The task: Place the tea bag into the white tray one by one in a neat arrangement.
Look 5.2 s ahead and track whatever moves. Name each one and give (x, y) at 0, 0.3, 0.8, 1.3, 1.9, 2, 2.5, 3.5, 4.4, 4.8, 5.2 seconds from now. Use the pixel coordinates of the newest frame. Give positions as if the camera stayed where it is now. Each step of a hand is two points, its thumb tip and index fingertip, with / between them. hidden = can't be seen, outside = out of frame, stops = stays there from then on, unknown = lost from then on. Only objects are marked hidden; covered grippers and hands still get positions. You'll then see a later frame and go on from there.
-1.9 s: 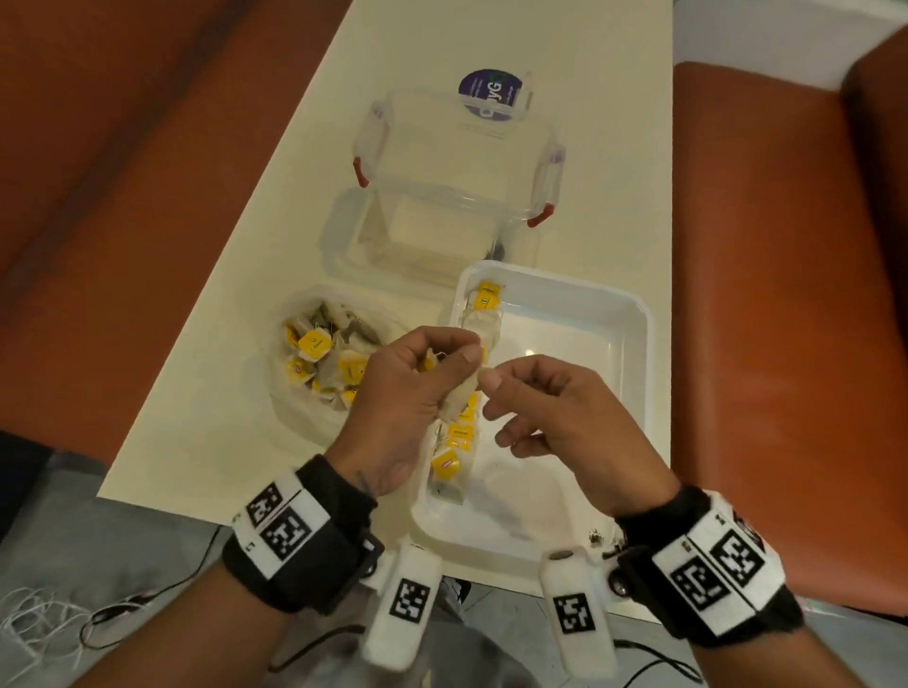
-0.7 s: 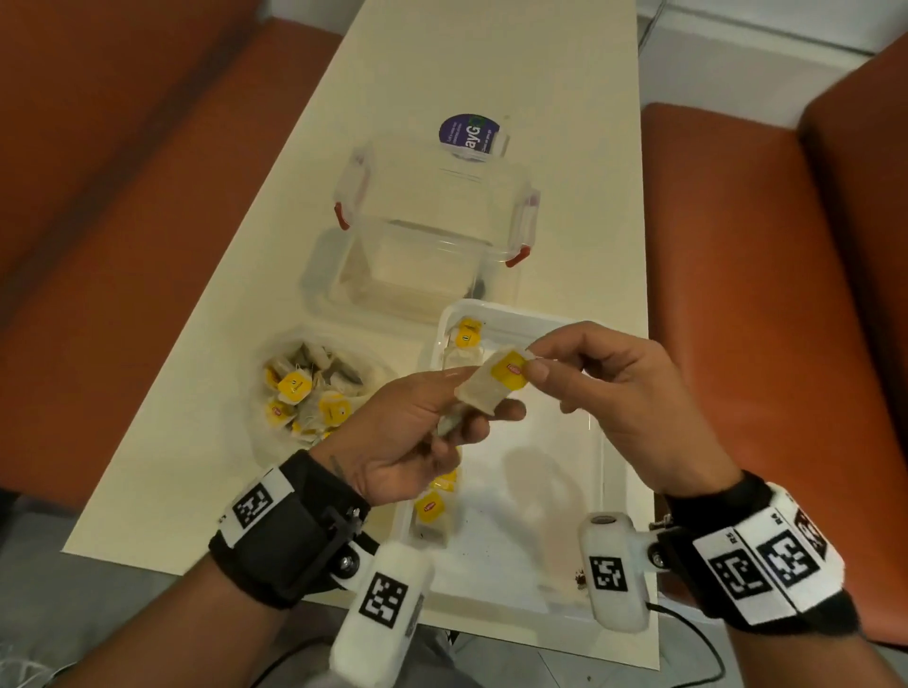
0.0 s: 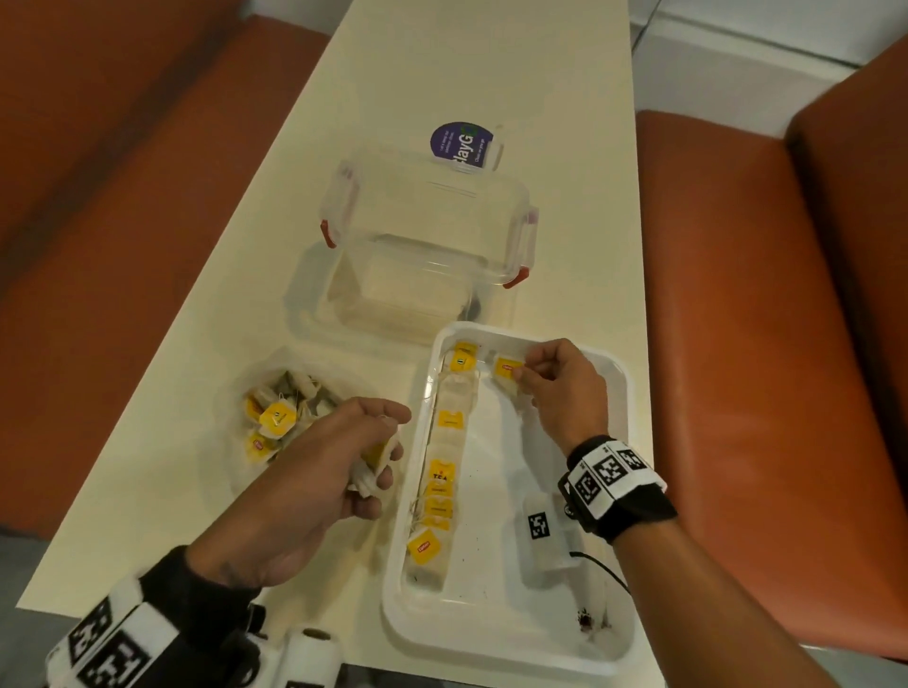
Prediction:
tea bag with yellow tag: (506, 373) (493, 367) (496, 364) (496, 365) (495, 355) stops
tea bag with yellow tag: (372, 462) (378, 454) (392, 453) (399, 439) (466, 416) (485, 399) (493, 377) hidden (491, 375) stops
bunch of tea bags: hidden hidden hidden hidden hidden hidden hidden (318, 445) (276, 429) (276, 430) (247, 440)
left hand: (395, 424)/(416, 418) (378, 466)/(411, 420) (396, 455)/(399, 414) (402, 442)/(399, 401) (467, 462)/(435, 387) (461, 459)/(429, 388) (349, 469)/(349, 450) (324, 445)/(332, 414) (277, 415)/(293, 398) (280, 419)/(295, 396) (226, 405)/(292, 380)
right hand: (513, 367)/(525, 364) (507, 367)/(528, 374) (517, 363)/(523, 366) (515, 363)/(529, 375) (485, 415)/(485, 414) (499, 399)/(502, 399) (503, 371)/(506, 374) (432, 396)/(438, 400) (366, 486)/(368, 493) (309, 479)/(336, 436) (303, 451)/(314, 410)

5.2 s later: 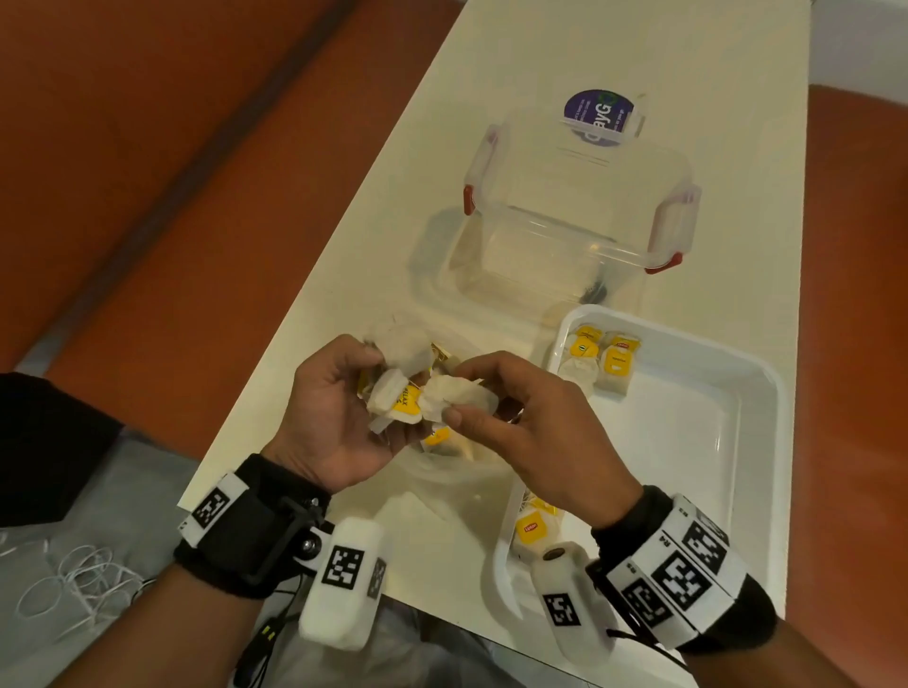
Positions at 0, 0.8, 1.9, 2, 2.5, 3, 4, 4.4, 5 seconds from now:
bunch of tea bags: (396, 394) (428, 390) (468, 397) (502, 391) (543, 383) (480, 407) (509, 405) (533, 407) (571, 434)
plain pale tea bag: (454, 397) (484, 374) (641, 362) (624, 386) (640, 416) (622, 383) hidden hidden hidden
tea bag with yellow tag: hidden hidden hidden hidden hidden hidden (540, 381) (583, 385) (625, 417)
left hand: (388, 357)/(434, 342) (427, 348)/(462, 327) (530, 371)/(533, 369) (581, 393)/(576, 378) (613, 393)/(596, 394) (507, 390)/(522, 370) (539, 381)/(543, 357) (558, 356)/(573, 359) (627, 425)/(620, 422)
right hand: (446, 412)/(455, 374) (493, 366)/(498, 375) (615, 373)/(662, 380) (600, 390)/(640, 394) (635, 403)/(639, 401) (625, 383)/(634, 380) (606, 377)/(604, 389) (595, 403)/(602, 408) (634, 415)/(644, 407)

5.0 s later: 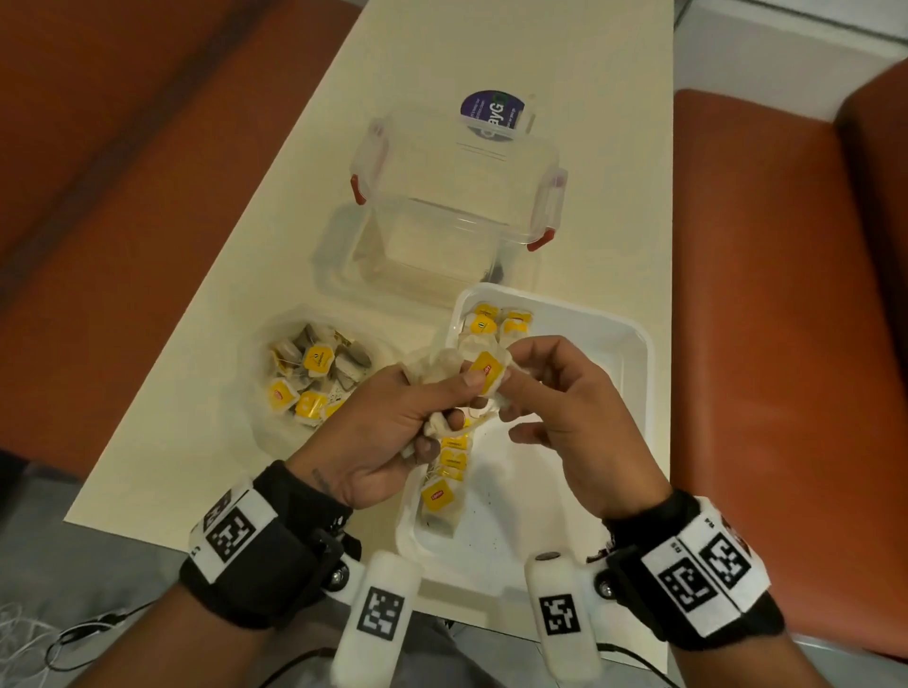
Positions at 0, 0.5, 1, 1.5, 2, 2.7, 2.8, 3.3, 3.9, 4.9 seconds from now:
bunch of tea bags: (440, 390) (436, 381) (414, 371) (440, 370) (388, 397) (362, 395) (361, 395) (370, 394) (408, 355) (397, 380)
tea bag with yellow tag: (484, 369) (504, 343) (525, 360) (497, 387) (509, 389) (506, 371) (505, 370) (506, 370) (500, 358) (500, 358)
tea bag with yellow tag: hidden hidden hidden hidden (397, 452) (382, 447) (383, 447) (397, 418) (454, 385) (534, 365)
left hand: (485, 375)/(486, 376) (491, 377)/(486, 364) (467, 362)/(480, 352) (493, 387)/(486, 389) (436, 374)/(435, 389) (406, 377)/(407, 387) (408, 378)/(408, 386) (401, 365)/(410, 364) (457, 372)/(440, 337) (445, 368)/(449, 378)
right hand: (497, 369)/(508, 362) (511, 342)/(515, 357) (539, 362)/(532, 357) (508, 389)/(505, 378) (518, 384)/(523, 382) (510, 378)/(524, 366) (509, 377)/(525, 365) (516, 370)/(535, 361) (475, 371)/(463, 395) (535, 354)/(542, 358)

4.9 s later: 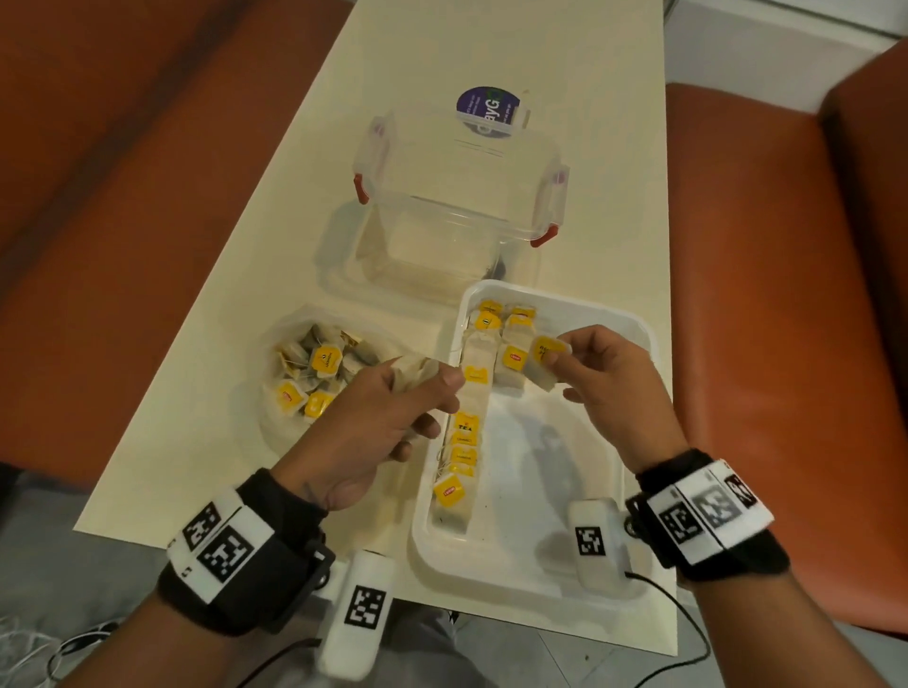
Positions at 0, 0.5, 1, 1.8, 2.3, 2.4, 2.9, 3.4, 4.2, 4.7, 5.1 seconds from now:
bunch of tea bags: (411, 379) (383, 397) (389, 392) (421, 382) (411, 366) (416, 369) (458, 371) (457, 370) (377, 385) (399, 383) (426, 377)
tea bag with yellow tag: (543, 360) (512, 380) (509, 380) hidden hidden hidden hidden hidden (511, 366) stops
tea bag with yellow tag: hidden hidden hidden (434, 391) (467, 379) (483, 372) (501, 402) (527, 385) (508, 397) stops
left hand: (459, 365)/(461, 375) (425, 387)/(431, 396) (428, 374)/(438, 384) (432, 347)/(434, 331) (410, 310)/(421, 341) (427, 316)/(444, 336) (504, 391)/(486, 400) (517, 383)/(515, 384) (425, 377)/(425, 392) (428, 419)/(451, 374) (429, 402)/(462, 356)
right hand: (544, 349)/(551, 353) (518, 379)/(520, 375) (512, 381)/(530, 370) (433, 419)/(452, 385) (492, 389)/(481, 390) (505, 383)/(493, 380) (512, 383)/(512, 384) (540, 385)/(550, 379) (516, 395)/(523, 388) (515, 393)/(532, 380) (501, 362)/(515, 374)

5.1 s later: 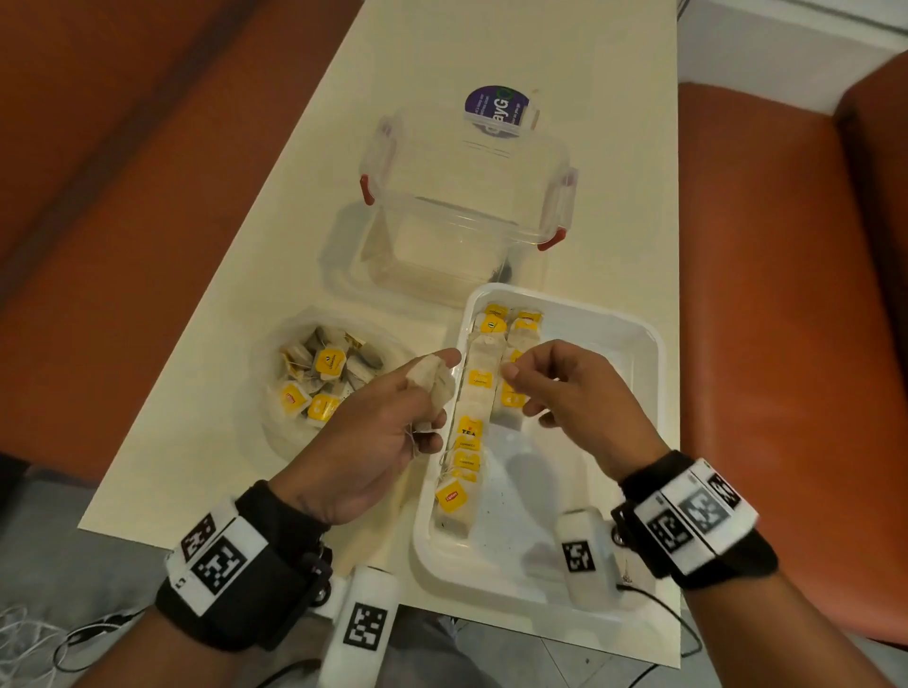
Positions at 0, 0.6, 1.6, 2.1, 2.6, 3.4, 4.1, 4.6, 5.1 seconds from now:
plain pale tea bag: hidden (492, 391) (520, 402) (512, 438) (508, 429) (505, 410) stops
tea bag with yellow tag: hidden (434, 372) (429, 383) (419, 378) (414, 398) (446, 411) (488, 424) (509, 424) (515, 430)
left hand: (433, 408)/(467, 362) (470, 378)/(497, 370) (480, 407)/(487, 379) (433, 391)/(460, 386) (414, 364)/(460, 374) (454, 421)/(468, 357) (510, 451)/(512, 340) (516, 445)/(512, 416) (454, 431)/(450, 411)
right hand: (506, 368)/(520, 380) (510, 387)/(508, 387) (532, 410)/(533, 378) (518, 436)/(496, 415) (519, 416)/(495, 392) (491, 382)/(508, 367) (502, 434)/(503, 431) (520, 427)/(520, 425) (516, 431)/(527, 430)

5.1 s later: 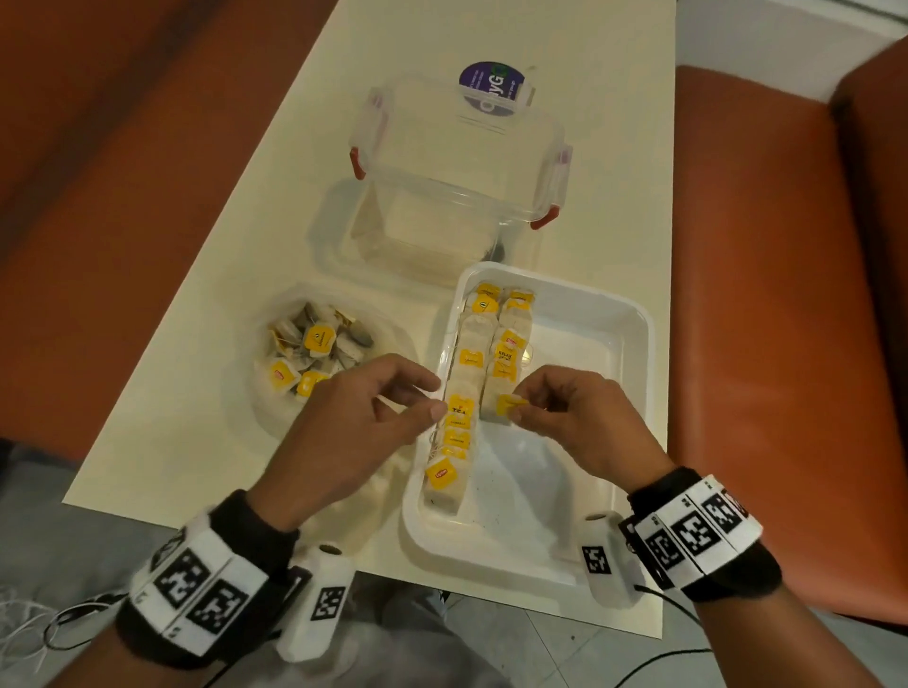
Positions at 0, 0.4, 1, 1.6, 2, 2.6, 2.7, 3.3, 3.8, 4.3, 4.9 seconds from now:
tea bag with yellow tag: hidden hidden hidden hidden (324, 387) (341, 387) (351, 401) (451, 391) (501, 395) (517, 441) (491, 445)
pale tea bag: hidden hidden hidden hidden hidden hidden hidden (418, 377) (447, 402) (421, 403) (421, 398)
left hand: (444, 406)/(440, 386) (370, 399)/(370, 390) (286, 356)/(304, 338) (355, 413)/(363, 384) (337, 400)/(335, 380) (366, 408)/(371, 386) (385, 429)/(385, 416) (437, 377)/(427, 377) (449, 390)/(456, 360) (416, 397)/(435, 382) (399, 405)/(423, 386)
right hand: (506, 409)/(517, 407) (496, 410)/(504, 406) (493, 401)/(515, 394) (340, 482)/(375, 463) (332, 493)/(373, 469) (365, 404)/(397, 383) (366, 401)/(385, 368) (455, 390)/(456, 379) (504, 394)/(499, 380) (518, 445)/(525, 436) (496, 443)/(497, 434)

